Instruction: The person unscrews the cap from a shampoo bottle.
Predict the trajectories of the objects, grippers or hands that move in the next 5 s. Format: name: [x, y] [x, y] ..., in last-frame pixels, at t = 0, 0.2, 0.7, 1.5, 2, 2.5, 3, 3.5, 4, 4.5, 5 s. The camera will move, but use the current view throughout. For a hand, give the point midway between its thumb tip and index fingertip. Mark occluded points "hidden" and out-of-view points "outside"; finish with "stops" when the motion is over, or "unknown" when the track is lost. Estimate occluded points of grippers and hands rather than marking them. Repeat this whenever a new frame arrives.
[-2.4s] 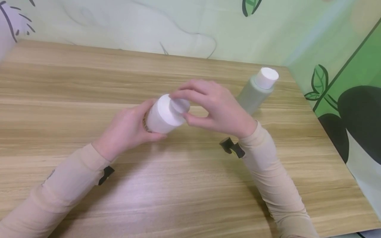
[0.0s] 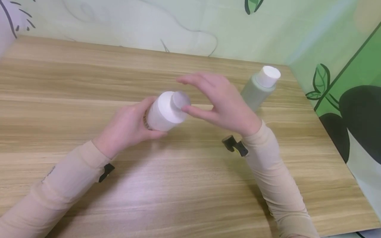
right hand: [179, 97] [180, 101] [178, 104] [175, 103] [176, 104] [178, 101] [179, 103] stops

